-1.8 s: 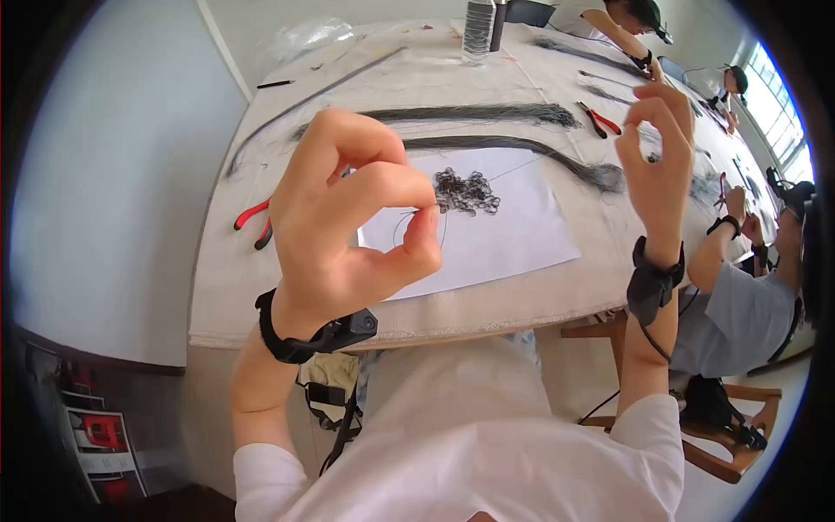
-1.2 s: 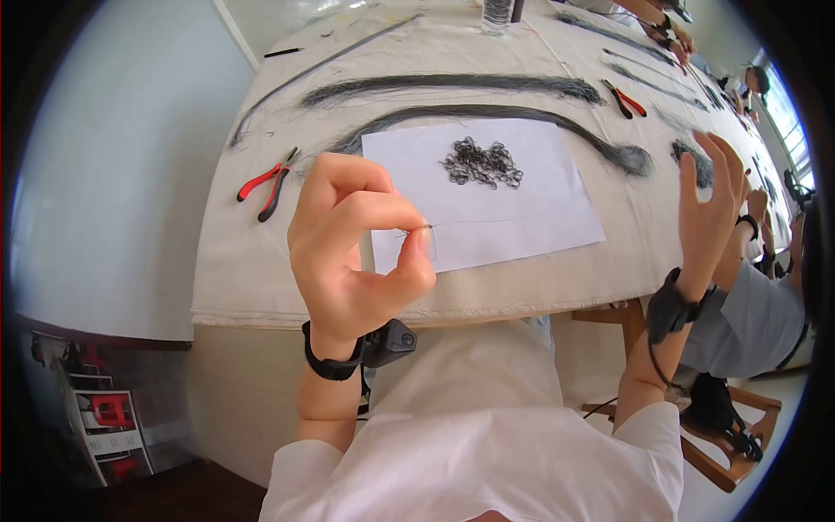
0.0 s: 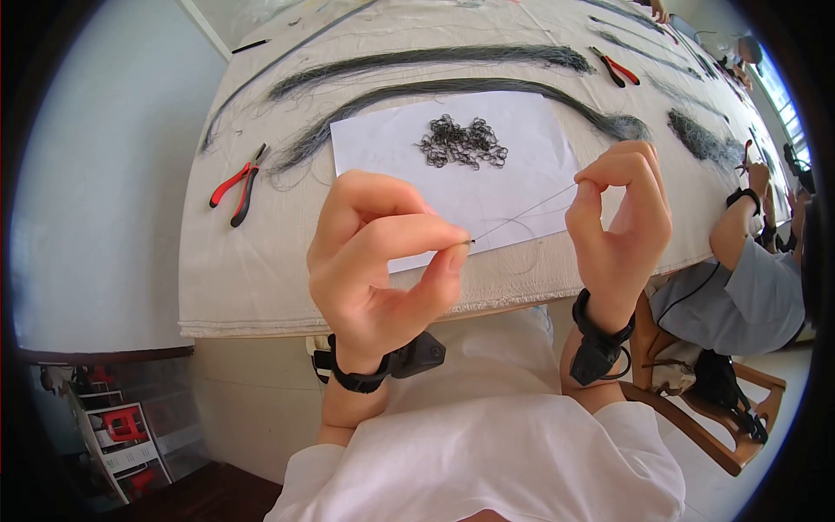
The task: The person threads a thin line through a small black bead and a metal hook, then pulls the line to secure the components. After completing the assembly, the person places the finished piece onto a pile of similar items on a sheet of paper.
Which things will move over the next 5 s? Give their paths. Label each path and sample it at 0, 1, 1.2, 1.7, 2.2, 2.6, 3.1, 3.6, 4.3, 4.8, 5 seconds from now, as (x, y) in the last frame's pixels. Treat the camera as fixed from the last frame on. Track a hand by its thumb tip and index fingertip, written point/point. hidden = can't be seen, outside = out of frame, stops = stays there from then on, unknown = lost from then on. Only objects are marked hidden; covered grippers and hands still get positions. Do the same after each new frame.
black fishing hook with tied line: (475, 240) (462, 207) (468, 227) (475, 254) (465, 238) (454, 222) (453, 252) (467, 215) (436, 44) (518, 90) hidden
left hand: (445, 244)/(455, 236) (440, 213)/(429, 208) (444, 223)/(440, 236) (457, 266)/(442, 278) (447, 252)/(448, 264) (431, 237)/(432, 257) (421, 261)/(424, 280) (450, 209)/(490, 210) (274, 69)/(281, 81) (245, 50)/(262, 57) (240, 47)/(255, 52)
right hand: (580, 193)/(595, 186) (655, 206)/(634, 198) (631, 177)/(623, 186) (594, 123)/(589, 128) (609, 125)/(604, 134) (608, 141)/(591, 128) (477, 191)/(472, 176) (476, 208)/(477, 191) (579, 44)/(580, 42) (576, 42)/(567, 48) (577, 39)/(570, 39)

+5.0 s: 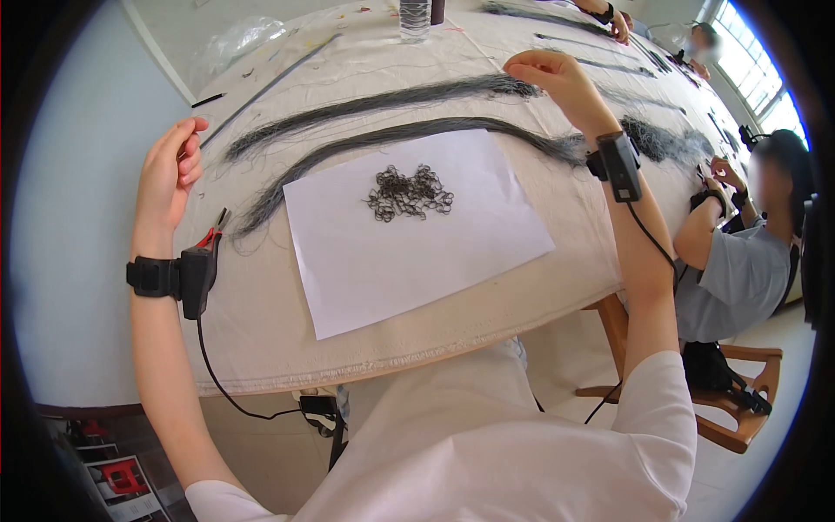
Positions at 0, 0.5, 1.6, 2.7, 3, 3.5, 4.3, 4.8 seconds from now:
left hand: (190, 121)/(204, 124) (242, 121)/(249, 129) (289, 162)/(289, 166) (305, 171)/(308, 176) (328, 173)/(328, 178) (326, 167)/(328, 157) (334, 165)/(338, 155) (335, 169)/(339, 156)
right hand: (514, 71)/(508, 72) (522, 74)/(522, 71) (508, 71)/(511, 68) (479, 89)/(480, 85) (393, 150)/(395, 142) (366, 130)/(367, 127) (372, 135)/(375, 128) (384, 151)/(388, 144)

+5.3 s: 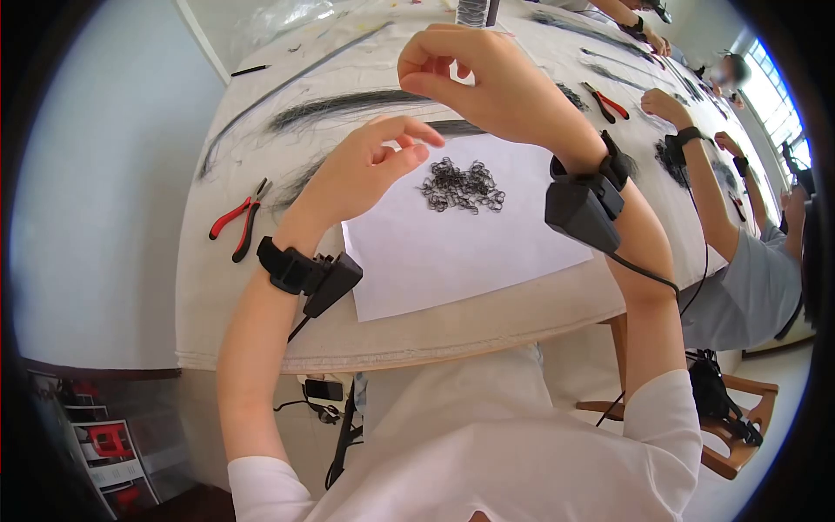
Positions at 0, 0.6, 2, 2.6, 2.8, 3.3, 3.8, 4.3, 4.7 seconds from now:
thin gray fishing line: (401, 94) (495, 47) (488, 248) (476, 262) (477, 263) (474, 273) (478, 268) (477, 271) (471, 245)
small black fishing hook: hidden hidden hidden (454, 173) (458, 173) (471, 182) (478, 190) (458, 170) (473, 155)
left hand: (424, 154)/(429, 131) (369, 218)/(384, 217) (429, 170)/(421, 178) (448, 175)/(444, 191) (453, 180)/(452, 190) (461, 180)/(470, 177) (463, 190)/(470, 191) (453, 164)/(462, 172) (464, 159)/(457, 169)
right hand: (414, 87)/(421, 81) outside (488, 164)/(488, 160) (471, 182)/(469, 174) (472, 182)/(473, 174) (477, 190)/(473, 195) (479, 194)/(475, 205) (482, 172)/(482, 165) (494, 153)/(500, 144)

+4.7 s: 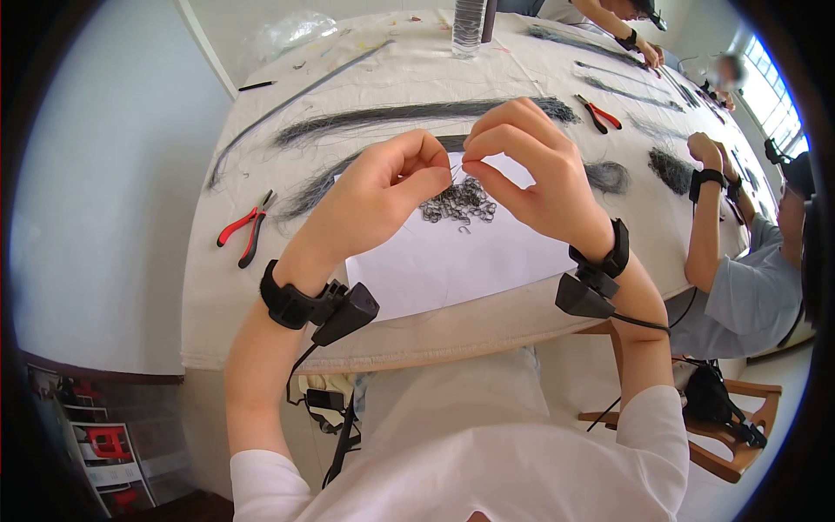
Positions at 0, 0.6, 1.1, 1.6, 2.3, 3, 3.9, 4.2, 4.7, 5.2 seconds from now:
thin gray fishing line: (454, 248) (393, 252) (392, 246) (395, 249) (410, 248) (422, 244) (397, 251) (394, 251) (377, 253) (377, 254)
small black fishing hook: (455, 167) (466, 102) (461, 89) (468, 102) (462, 72) (456, 72) (469, 76) (468, 80) (469, 86) (459, 72)
left hand: (446, 171)/(441, 180) (453, 107)/(443, 112) (442, 102)/(434, 110) (453, 102)/(457, 116) (465, 94)/(475, 86) (471, 102)/(471, 105) (458, 88)/(451, 102) (458, 92)/(451, 103) (462, 91)/(464, 98) (448, 78)/(435, 97)
right hand: (475, 165)/(478, 156) (486, 99)/(470, 81) (474, 98)/(468, 100) (479, 103)/(478, 98) (490, 70)/(483, 63) (491, 79)/(487, 61) (501, 83)/(510, 75) (490, 96)/(496, 67) (490, 91)/(486, 81) (516, 58)/(493, 30)

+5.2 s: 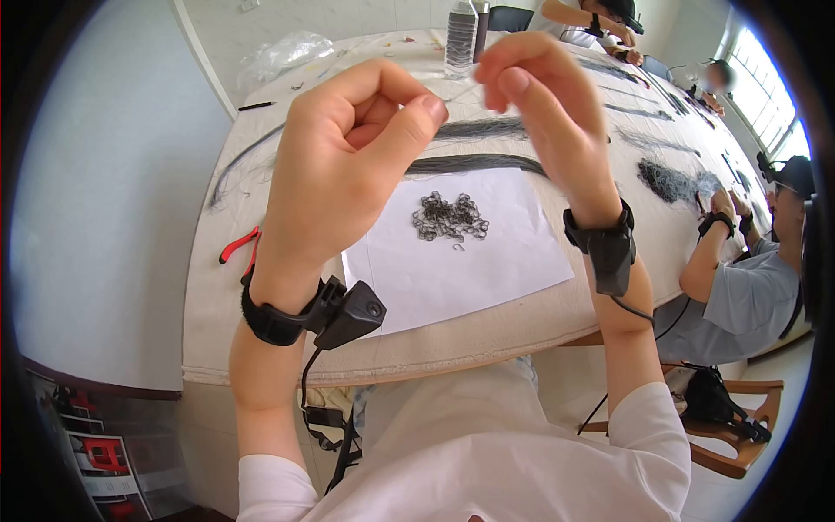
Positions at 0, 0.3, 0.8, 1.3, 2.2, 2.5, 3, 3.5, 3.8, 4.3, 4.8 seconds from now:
thin gray fishing line: (374, 268) (465, 84) (446, 92) (489, 97) (522, 201) stops
small black fishing hook: (446, 102) (433, 88) (387, 77) (388, 87) (483, 154) (487, 156) (481, 149) (486, 150) (487, 146) stops
left hand: (436, 108)/(425, 125) (420, 96)/(405, 123) (380, 81)/(374, 102) (381, 89)/(375, 107) (456, 164)/(454, 155) (462, 167)/(464, 155) (458, 160)/(449, 156) (459, 160)/(460, 151) (459, 156)/(462, 149) (460, 153)/(468, 142) (456, 152)/(466, 140)
right hand: (498, 86)/(478, 59) (388, 253)/(356, 227) (684, 47)/(674, 57) (740, 94)/(733, 90) (527, 128)/(516, 120) (515, 136)/(501, 129) (507, 146)/(499, 136) (506, 149)/(499, 134) (508, 151)/(497, 132) (509, 148)/(501, 130) (506, 148)/(505, 126)

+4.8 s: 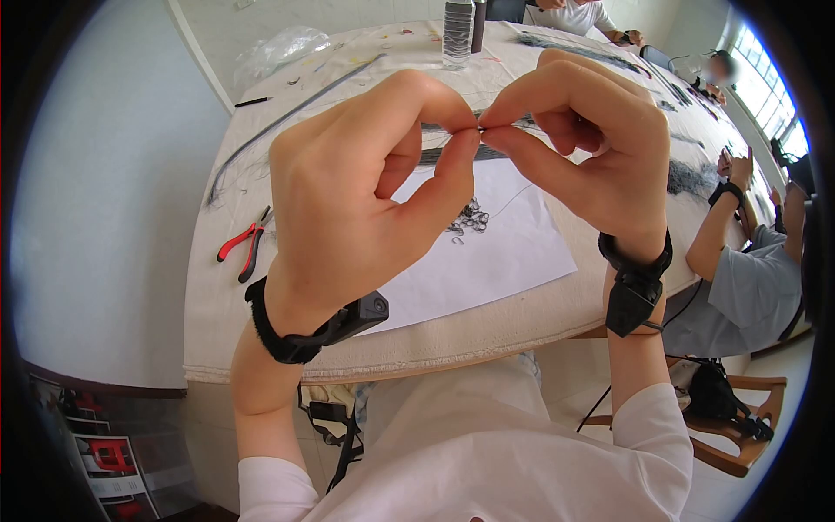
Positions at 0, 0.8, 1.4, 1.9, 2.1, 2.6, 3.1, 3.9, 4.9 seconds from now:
thin gray fishing line: (514, 197) (507, 197) (515, 183) (511, 199) (486, 216) (485, 110) (521, 254) (468, 138) (477, 252)
small black fishing hook: (478, 129) (465, 128) (476, 126) (469, 114) (454, 101) (452, 101) (491, 142) (469, 111) (445, 244)
left hand: (445, 142)/(455, 128) (430, 137)/(452, 126) (431, 132)/(453, 120) (438, 133)/(453, 110) (436, 115)/(446, 95) (442, 113)/(436, 99) (443, 143)/(461, 130) (417, 115)/(429, 105) (415, 249)/(423, 236)
right hand: (500, 136)/(496, 113) (512, 130)/(491, 102) (520, 111)/(512, 96) (496, 136)/(494, 119) (487, 135)/(484, 125) (490, 150)/(483, 141) (528, 104)/(522, 89) (487, 148)/(482, 146) (480, 311)/(456, 274)

